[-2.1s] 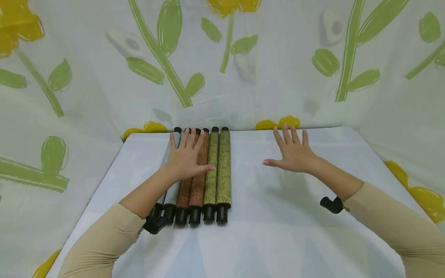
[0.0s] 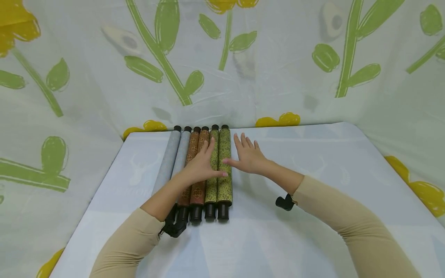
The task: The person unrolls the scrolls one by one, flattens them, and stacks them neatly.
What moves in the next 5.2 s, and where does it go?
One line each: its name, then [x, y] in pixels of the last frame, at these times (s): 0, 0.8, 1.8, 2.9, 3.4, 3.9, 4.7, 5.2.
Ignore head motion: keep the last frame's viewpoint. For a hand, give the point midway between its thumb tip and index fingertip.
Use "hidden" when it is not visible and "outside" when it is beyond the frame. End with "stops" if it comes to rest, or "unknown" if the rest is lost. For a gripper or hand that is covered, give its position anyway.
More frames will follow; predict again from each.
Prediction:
green patterned scroll: [219, 168] [219, 168] [223, 167] [241, 166] [253, 164] [267, 167] [275, 169] [275, 168]
left hand: [219, 155] [221, 162] [227, 165] [241, 166] [254, 164] [268, 168] [277, 169] [274, 168]
right hand: [228, 147] [221, 154] [222, 154] [238, 155] [251, 153] [265, 156] [274, 159] [274, 158]

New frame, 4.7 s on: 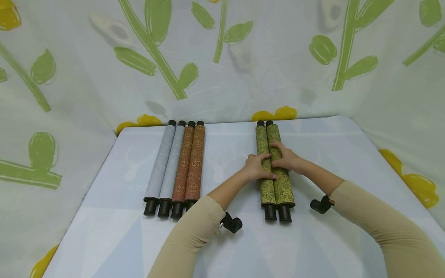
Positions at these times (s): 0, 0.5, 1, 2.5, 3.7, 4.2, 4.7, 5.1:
left hand: [274, 164] [270, 163] [271, 166] [260, 164] [251, 163] [246, 162] [238, 161] [236, 161]
right hand: [270, 154] [271, 153] [273, 155] [280, 155] [288, 158] [290, 159] [296, 159] [300, 161]

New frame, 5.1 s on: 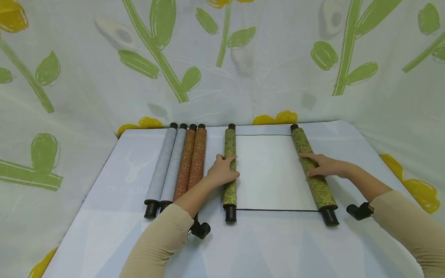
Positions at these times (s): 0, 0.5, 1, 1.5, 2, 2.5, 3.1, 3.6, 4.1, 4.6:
green patterned scroll: [269, 168] [270, 168] [271, 167] [282, 164] stops
left hand: [237, 164] [234, 165] [234, 164] [244, 160] [242, 162] [241, 163] [240, 166] [234, 167] [232, 165] [226, 165]
right hand: [302, 165] [303, 167] [311, 165] [321, 163] [324, 161] [327, 159] [335, 162] [334, 164] [338, 166] [341, 164]

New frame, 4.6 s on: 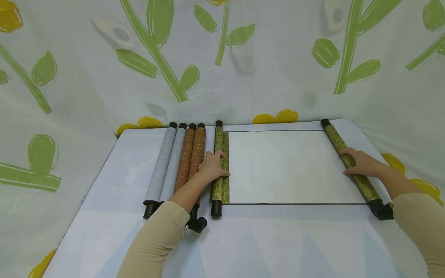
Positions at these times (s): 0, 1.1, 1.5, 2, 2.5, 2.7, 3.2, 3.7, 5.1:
left hand: [226, 165] [224, 164] [224, 163] [223, 161] [220, 158] [218, 154] [210, 148] [198, 151] [190, 162]
right hand: [342, 164] [356, 160] [359, 159] [355, 157] [323, 149] [308, 147] [283, 143] [254, 143] [197, 158]

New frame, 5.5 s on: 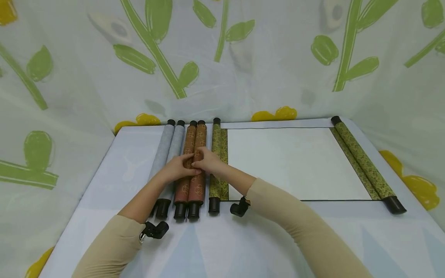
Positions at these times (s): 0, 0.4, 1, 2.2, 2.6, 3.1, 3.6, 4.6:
red-brown patterned scroll: [193, 164] [193, 162] [190, 160] [209, 157] [212, 160] [220, 161] [225, 160] [231, 162]
left hand: [194, 162] [197, 161] [195, 158] [205, 151] [207, 156] [219, 159] [214, 157] [213, 160]
right hand: [193, 156] [193, 155] [190, 154] [214, 146] [221, 146] [224, 150] [234, 147] [242, 146]

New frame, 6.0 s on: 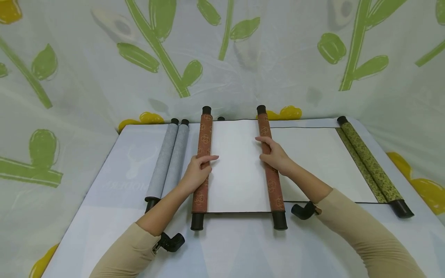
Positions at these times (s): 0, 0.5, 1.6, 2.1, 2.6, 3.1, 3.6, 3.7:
right hand: [258, 147] [256, 147] [269, 146] [271, 147] [276, 148] [277, 149] [282, 147] [281, 147]

